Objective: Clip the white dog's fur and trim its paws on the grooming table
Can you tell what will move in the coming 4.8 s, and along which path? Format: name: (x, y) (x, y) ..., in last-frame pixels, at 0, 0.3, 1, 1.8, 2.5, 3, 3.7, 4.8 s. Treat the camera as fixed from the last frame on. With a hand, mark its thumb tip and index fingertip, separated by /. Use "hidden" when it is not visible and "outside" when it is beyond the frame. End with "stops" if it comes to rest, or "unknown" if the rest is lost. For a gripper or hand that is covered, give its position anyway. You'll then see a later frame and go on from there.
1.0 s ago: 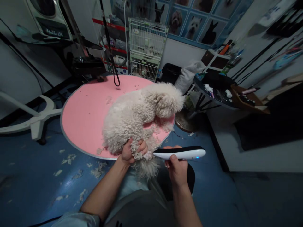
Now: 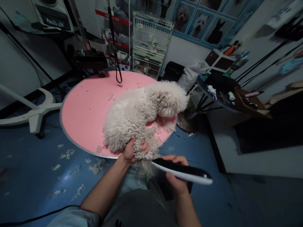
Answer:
black and white electric clipper: (182, 172) (179, 165) (185, 165) (178, 159) (174, 146) (175, 169) (162, 173) (182, 131)
fluffy white dog: (140, 115) (140, 115) (141, 115) (140, 116) (141, 116) (141, 115) (141, 115) (136, 107)
left hand: (138, 135)/(140, 146) (138, 136)/(141, 146) (139, 134)/(144, 143) (139, 132)/(144, 136) (139, 133)/(141, 142) (138, 134)/(140, 143) (138, 137)/(141, 144) (126, 110)/(126, 114)
right hand: (168, 171)/(175, 162) (168, 165)/(174, 158) (174, 162)/(178, 158) (173, 160)/(174, 154) (172, 144)/(168, 147) (159, 162)/(168, 155) (155, 161)/(165, 158) (177, 124)/(174, 125)

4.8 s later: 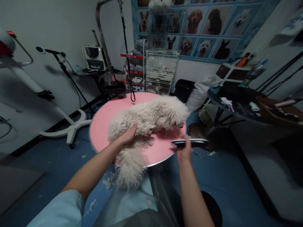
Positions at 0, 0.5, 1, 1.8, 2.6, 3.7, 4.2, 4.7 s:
black and white electric clipper: (190, 144) (199, 174) (182, 174) (161, 181) (147, 186) (136, 183) (129, 176) (147, 173)
fluffy white dog: (144, 121) (129, 117) (130, 119) (143, 132) (148, 123) (156, 116) (150, 112) (158, 104)
left hand: (136, 123)/(136, 127) (133, 124)/(133, 123) (142, 124)/(149, 130) (157, 164)/(161, 167) unknown
right hand: (184, 136)/(181, 138) (198, 167)/(194, 168) (181, 170)/(176, 171) (150, 186)/(151, 180) (145, 187)/(146, 181) (133, 188)/(135, 180) (138, 179)/(138, 169) (146, 175)/(147, 169)

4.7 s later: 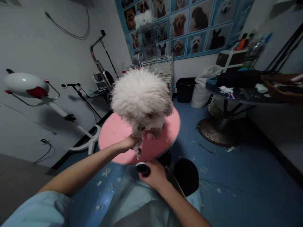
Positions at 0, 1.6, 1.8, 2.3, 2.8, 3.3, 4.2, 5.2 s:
black and white electric clipper: (143, 169) (160, 164) (152, 178) (151, 179) (157, 163) (165, 149) (171, 157) (167, 169)
fluffy white dog: (143, 107) (143, 100) (144, 99) (149, 99) (152, 97) (157, 96) (155, 97) (158, 99)
left hand: (144, 137)/(141, 141) (146, 143)/(145, 144) unknown
right hand: (143, 171)/(144, 165) (148, 159)/(153, 153) (141, 168)/(147, 160) (141, 176)/(143, 164) (148, 164)/(151, 156) (159, 146)/(160, 145) (164, 153)/(168, 150) (156, 161)/(164, 157)

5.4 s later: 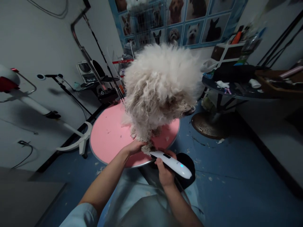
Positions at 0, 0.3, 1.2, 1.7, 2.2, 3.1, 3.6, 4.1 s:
black and white electric clipper: (171, 164) (166, 168) (168, 155) (179, 148) (170, 149) (168, 159) (169, 152) (170, 151)
left hand: (149, 145)/(152, 144) (148, 146)/(151, 142) (148, 144)/(150, 142) (149, 144)/(151, 143) (148, 144)/(151, 143) (148, 143)/(149, 143) (148, 143)/(147, 145) (147, 143)/(146, 145)
right hand: (159, 158)/(165, 153) (157, 165)/(165, 154) (165, 153)/(163, 151) (170, 149)/(171, 142) (159, 154)/(161, 144) (154, 160)/(156, 151) (159, 156)/(163, 147) (163, 156)/(165, 146)

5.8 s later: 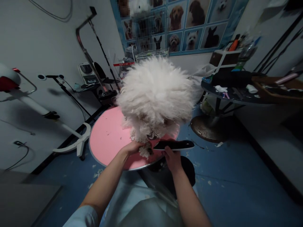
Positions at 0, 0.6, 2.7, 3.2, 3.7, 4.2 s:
black and white electric clipper: (174, 146) (163, 148) (158, 152) (169, 160) (184, 170) (173, 170)
fluffy white dog: (154, 103) hidden (119, 113) (124, 111) (115, 114) (112, 113)
right hand: (164, 146)/(166, 143) (154, 152)/(158, 146) (149, 151)/(151, 148) (173, 151)/(167, 151) (168, 160)/(183, 157) (162, 157)/(175, 157)

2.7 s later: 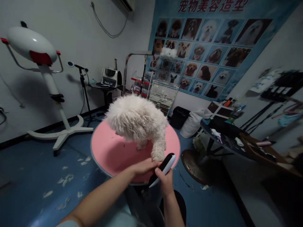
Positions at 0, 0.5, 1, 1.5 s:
black and white electric clipper: (162, 170) (169, 182) (185, 196) (178, 192)
fluffy white dog: (137, 122) (140, 121) (132, 121) (130, 119)
left hand: (161, 156)/(163, 162) (170, 149)/(170, 150) (173, 147)/(173, 148) (175, 147)/(174, 149)
right hand: (154, 167)/(155, 164) (176, 175)/(168, 173) (172, 181)/(185, 183) (169, 177)/(181, 180)

